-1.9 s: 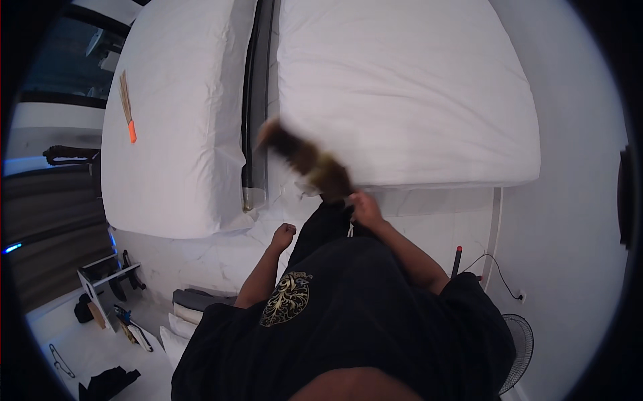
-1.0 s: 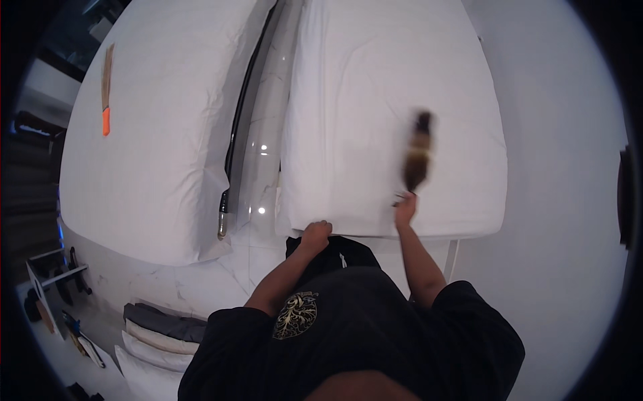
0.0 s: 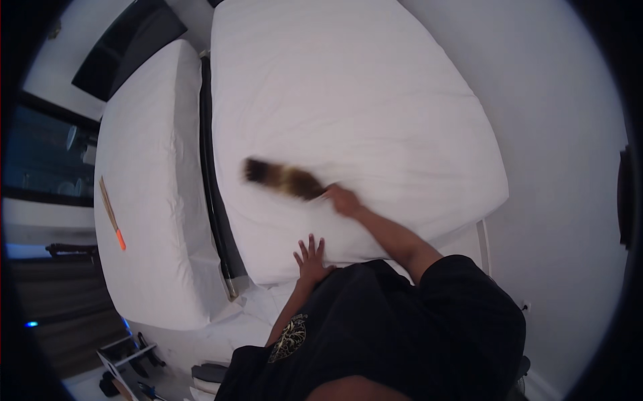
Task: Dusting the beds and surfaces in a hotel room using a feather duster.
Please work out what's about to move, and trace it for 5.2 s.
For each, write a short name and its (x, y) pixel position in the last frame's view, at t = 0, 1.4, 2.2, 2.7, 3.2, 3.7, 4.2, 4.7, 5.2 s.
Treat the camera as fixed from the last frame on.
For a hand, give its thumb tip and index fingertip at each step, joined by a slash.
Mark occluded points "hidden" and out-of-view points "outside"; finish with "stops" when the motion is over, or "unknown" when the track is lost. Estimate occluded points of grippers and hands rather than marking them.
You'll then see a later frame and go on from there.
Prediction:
brown feather duster: (288, 180) (449, 66) (439, 91) (461, 138) (482, 178) (439, 186) (288, 265) (359, 199) (277, 255)
left hand: (330, 265)/(317, 238) (347, 214)/(332, 183) (345, 216)/(329, 186) (343, 215)/(326, 180) (347, 214)/(331, 174) (369, 271)/(375, 260) (258, 271)/(256, 272) (292, 319)/(295, 321) (291, 314)/(292, 312)
right hand: (334, 196)/(333, 193) (441, 85)/(443, 86) (455, 115)/(456, 115) (474, 170)/(475, 168) (483, 210)/(483, 210) (445, 226)/(443, 226) (333, 266)/(333, 263) (347, 234)/(345, 233) (319, 268)/(319, 271)

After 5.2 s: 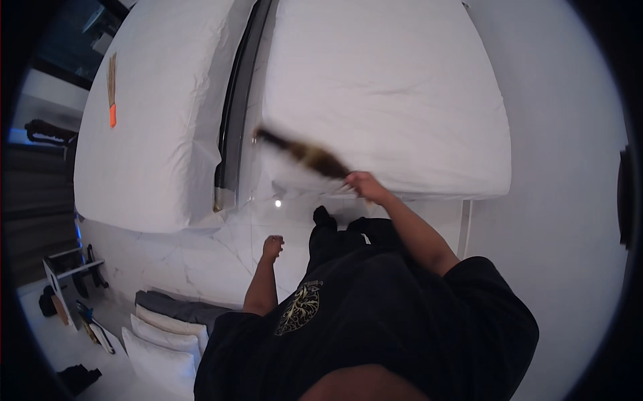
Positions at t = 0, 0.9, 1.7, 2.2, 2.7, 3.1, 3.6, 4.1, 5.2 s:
brown feather duster: (307, 154) (492, 236) (502, 228) (491, 219) (431, 146) (512, 142) (509, 119) (520, 145) (468, 179)
left hand: (281, 239)/(281, 238) (321, 235)/(315, 225) (364, 200)/(356, 190) (378, 189)/(365, 196) (381, 180)/(373, 191) (370, 191)/(370, 199) (404, 189)/(396, 192) (408, 185)/(402, 190) (331, 238)/(328, 228)
right hand: (350, 180)/(346, 185) (473, 243)/(470, 243) (488, 227)/(483, 227) (474, 227)/(469, 231) (455, 175)/(454, 175) (502, 143)/(497, 144) (508, 129)/(507, 132) (515, 165)/(511, 168) (459, 211)/(456, 209)

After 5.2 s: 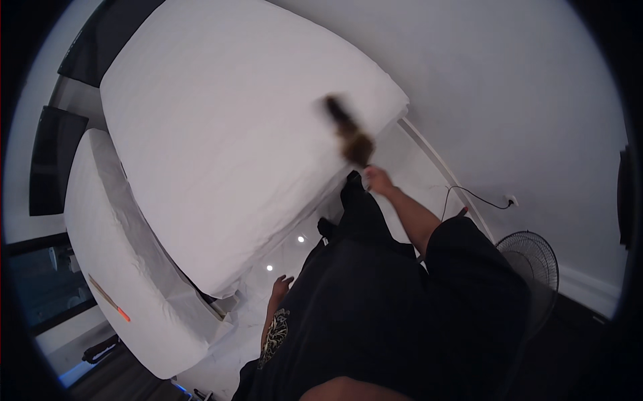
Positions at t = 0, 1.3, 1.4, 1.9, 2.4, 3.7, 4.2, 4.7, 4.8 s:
brown feather duster: (350, 135) (305, 206) (306, 204) (343, 147) (236, 227) (236, 265) (435, 126) (324, 151) (267, 184)
left hand: (294, 283)/(290, 274) (307, 287)/(303, 283) (311, 292)/(308, 288) (288, 299)/(286, 294) (268, 330)/(269, 327) (261, 318)/(262, 314) (281, 310)/(281, 307) (295, 317)/(294, 313) (292, 318)/(291, 315)
right hand: (369, 173)/(366, 173) (345, 219)/(349, 222) (348, 216)/(352, 219) (351, 190)/(351, 193) (284, 246)/(282, 245) (269, 254)/(270, 251) (421, 144)/(423, 146) (316, 193)/(317, 197) (287, 220)/(290, 223)

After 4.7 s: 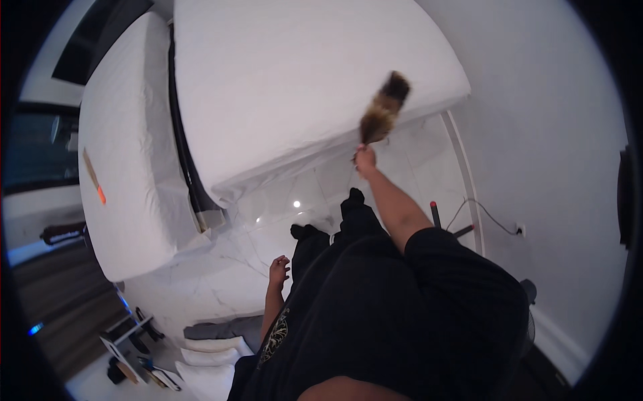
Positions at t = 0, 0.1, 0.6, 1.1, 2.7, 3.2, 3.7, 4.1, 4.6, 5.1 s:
brown feather duster: (383, 111) (320, 116) (215, 261) (215, 165) (136, 114) (123, 82) (130, 54) (139, 50) (142, 46) (151, 35)
left hand: (286, 259)/(284, 257) (283, 259)/(281, 256) (236, 250)/(241, 246) (229, 190)/(229, 187) (135, 135)/(137, 140) (124, 94)/(124, 97) (130, 64)/(130, 67) (133, 64)/(134, 66) (135, 60)/(135, 62) (143, 49)/(146, 51)
right hand: (360, 145)/(358, 149) (324, 157)/(324, 161) (251, 260)/(253, 253) (336, 170)/(345, 171) (99, 43)/(97, 43) unknown

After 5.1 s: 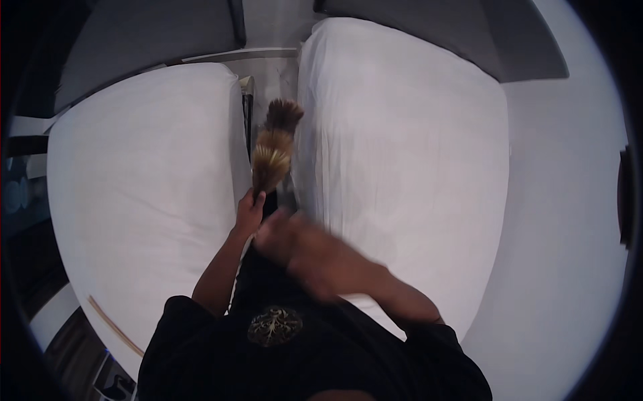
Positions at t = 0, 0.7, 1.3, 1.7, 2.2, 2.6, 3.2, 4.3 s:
brown feather duster: (273, 149) (275, 210) (296, 193) (331, 220) (277, 169) (279, 212) (273, 229) (305, 208)
left hand: (264, 192)/(263, 189) (278, 235)/(278, 231) (284, 219)/(285, 214) (291, 225)/(294, 217) (259, 181)/(256, 173) (282, 237)/(284, 232) (281, 259)/(279, 250) (308, 235)/(308, 230)
right hand: (310, 264)/(291, 234) (341, 283)/(359, 283) (342, 290)/(360, 290) unknown

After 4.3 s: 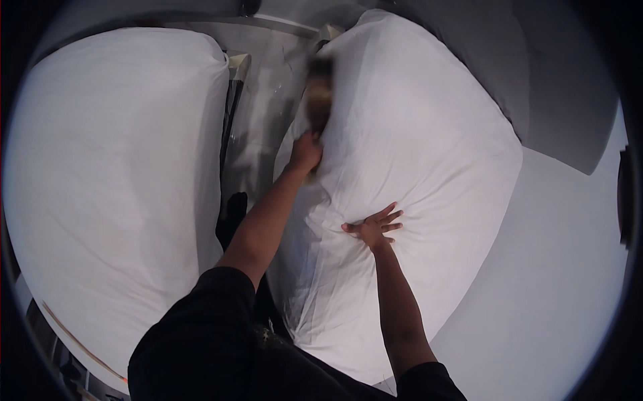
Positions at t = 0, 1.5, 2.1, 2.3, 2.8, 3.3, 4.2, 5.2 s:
brown feather duster: (318, 99) (277, 194) (282, 164) (288, 188) (313, 100) (340, 25) (310, 90) (305, 138)
left hand: (315, 138)/(314, 132) (278, 237)/(278, 232) (287, 214)/(288, 211) (294, 205)/(295, 203) (317, 113)/(316, 115) (338, 40)/(334, 44) (314, 147)/(312, 146) (304, 194)/(301, 188)
right hand: (341, 224)/(397, 207) (295, 303)/(293, 286) (425, 151)/(443, 150) (401, 146)/(419, 144) (400, 148)/(420, 147) (399, 148)/(419, 148) (400, 147)/(420, 146) (424, 377)/(412, 389)

